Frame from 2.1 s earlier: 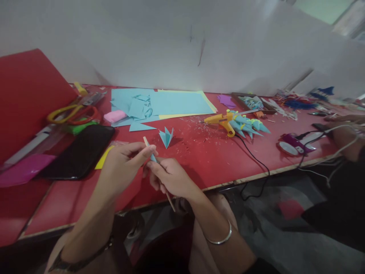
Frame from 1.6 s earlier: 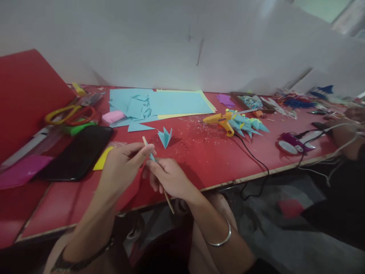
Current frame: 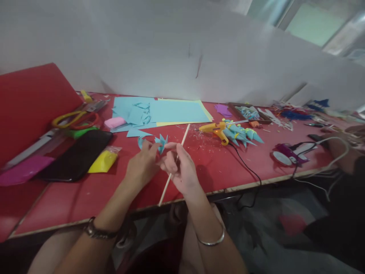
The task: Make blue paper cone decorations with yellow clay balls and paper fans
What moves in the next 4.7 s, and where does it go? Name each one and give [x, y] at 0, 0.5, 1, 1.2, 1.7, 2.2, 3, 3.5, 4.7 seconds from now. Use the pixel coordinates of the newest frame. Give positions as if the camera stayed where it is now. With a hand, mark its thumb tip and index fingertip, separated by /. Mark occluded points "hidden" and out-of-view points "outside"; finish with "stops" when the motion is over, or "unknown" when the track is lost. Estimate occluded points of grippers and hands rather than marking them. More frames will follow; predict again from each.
thin wooden stick: [174, 164] [178, 161] [172, 145] [164, 153] [162, 158] [158, 162] [147, 181] [148, 181] [145, 179]
folded blue paper fan: [161, 143] [164, 144] [143, 139] [153, 145] [155, 152] [145, 149] [138, 155] [141, 158] [143, 160]
left hand: [160, 156]/[160, 149] [163, 147]/[162, 148] [142, 143]/[137, 149] [148, 151]/[147, 149] [152, 156]/[154, 149] [143, 150]/[145, 156] [138, 151]/[134, 148] [140, 154]/[142, 146] [135, 155]/[136, 156]
right hand: [177, 143]/[164, 148] [181, 139]/[165, 147] [176, 146]/[170, 133] [159, 153]/[158, 140] [156, 157]/[152, 162] [150, 160]/[147, 161] [138, 164]/[134, 174] [140, 163]/[130, 177] [137, 169]/[135, 179]

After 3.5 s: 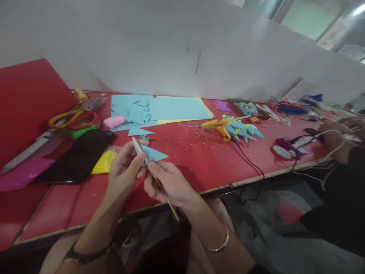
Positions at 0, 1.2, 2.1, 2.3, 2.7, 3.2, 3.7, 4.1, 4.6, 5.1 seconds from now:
thin wooden stick: [156, 179] [153, 176] [158, 179] [158, 180] [155, 174] [158, 181] [144, 165] [148, 162] [161, 185] [156, 189]
folded blue paper fan: [152, 155] [152, 157] [153, 159] [153, 160] [153, 160] [154, 162] [152, 163] [151, 167] [152, 166] [148, 172]
left hand: [147, 151]/[148, 144] [141, 152]/[142, 154] [142, 150]/[142, 154] [139, 150]/[142, 149] [142, 150]/[142, 153] [138, 154]/[144, 159] [142, 153]/[144, 152] [146, 153]/[152, 153] [141, 161]/[152, 160] [137, 163]/[144, 173]
right hand: [147, 161]/[137, 176] [144, 168]/[142, 178] [145, 168]/[149, 185] [144, 170]/[152, 189] [146, 166]/[145, 163] [145, 168]/[147, 186] [145, 169]/[145, 183] [154, 168]/[149, 166] [150, 169]/[136, 182] [143, 173]/[136, 190]

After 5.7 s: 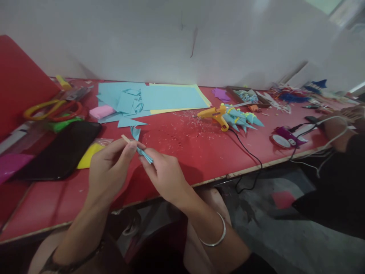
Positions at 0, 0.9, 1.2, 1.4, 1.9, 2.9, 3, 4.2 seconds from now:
thin wooden stick: [138, 150] [132, 159] [152, 185] [150, 184] [138, 156] [134, 153] stops
folded blue paper fan: [145, 156] [139, 159] [134, 164] [138, 162] [140, 157] stops
left hand: [134, 144]/[144, 146] [131, 145]/[126, 161] [120, 156]/[130, 158] [129, 147]/[131, 160] [136, 146]/[129, 162] [136, 146]/[129, 160] [136, 146]/[128, 161] [136, 144]/[131, 157]
right hand: [140, 157]/[136, 154] [132, 163]/[132, 179] [133, 166]/[129, 184] [129, 167]/[130, 182] [140, 164]/[144, 165] [133, 164]/[140, 164] [133, 164]/[140, 166] [134, 162]/[144, 168]

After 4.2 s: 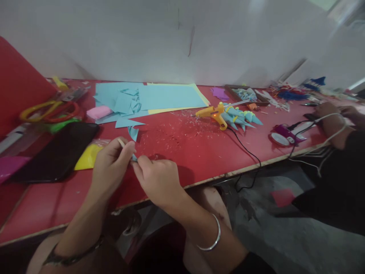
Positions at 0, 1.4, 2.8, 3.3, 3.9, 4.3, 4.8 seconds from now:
thin wooden stick: [131, 156] [149, 160] [154, 119] stops
folded blue paper fan: [134, 158] [112, 144] [136, 150] [152, 150] [142, 145] [143, 144] [140, 150]
left hand: [133, 145]/[128, 157] [99, 139]/[99, 132] [125, 145]/[126, 137] [136, 156]/[137, 155] [142, 154]/[142, 153] [142, 153]/[138, 155] [136, 151]/[136, 154]
right hand: [132, 163]/[142, 168] [145, 159]/[145, 164] [136, 138]/[130, 135] [146, 159]/[138, 144] [148, 148]/[140, 141] [153, 137]/[145, 134] [148, 148]/[143, 144]

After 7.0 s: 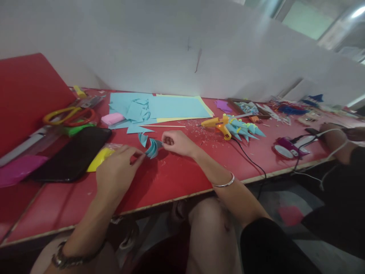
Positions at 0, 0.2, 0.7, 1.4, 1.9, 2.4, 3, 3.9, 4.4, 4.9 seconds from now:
folded blue paper fan: [143, 139] [143, 139] [143, 139] [142, 136] [148, 129] [156, 132] [157, 132] [155, 128] [154, 124] [153, 129]
folded blue paper fan: [152, 148] [163, 145] [165, 134] [166, 133] [165, 134] [162, 137] [162, 137] [162, 135] [164, 135] [157, 134]
left hand: [143, 154]/[142, 158] [140, 153]/[139, 157] [134, 149]/[133, 149] [144, 134]/[146, 131] [149, 126]/[149, 127] [152, 129]/[152, 129] [153, 130]/[153, 130] [148, 128]/[147, 130] [143, 124]/[139, 126] [150, 126]/[141, 130]
right hand: [164, 145]/[165, 146] [167, 141]/[167, 142] [171, 134]/[172, 137] [173, 133]/[173, 136] [172, 134]/[173, 138] [161, 129]/[166, 136] [161, 130]/[162, 138] [164, 135]/[165, 140] [168, 127]/[168, 133] [162, 137]/[153, 129]

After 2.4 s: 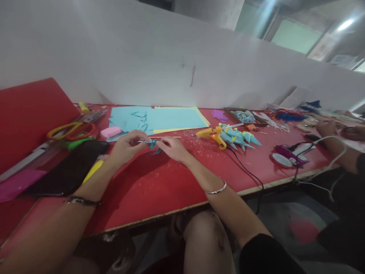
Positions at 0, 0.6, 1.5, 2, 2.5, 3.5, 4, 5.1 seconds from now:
left hand: [147, 142]/[147, 141] [148, 143]/[148, 143] [144, 140]/[142, 143] [138, 137]/[135, 139] [143, 140]/[137, 143] [154, 145]/[153, 139] [154, 146]/[154, 140] [151, 149]/[153, 150]
right hand: [156, 141]/[161, 148] [156, 142]/[158, 149] [159, 147]/[161, 151] [164, 138]/[164, 144] [157, 149]/[148, 141] [159, 150]/[157, 146] stops

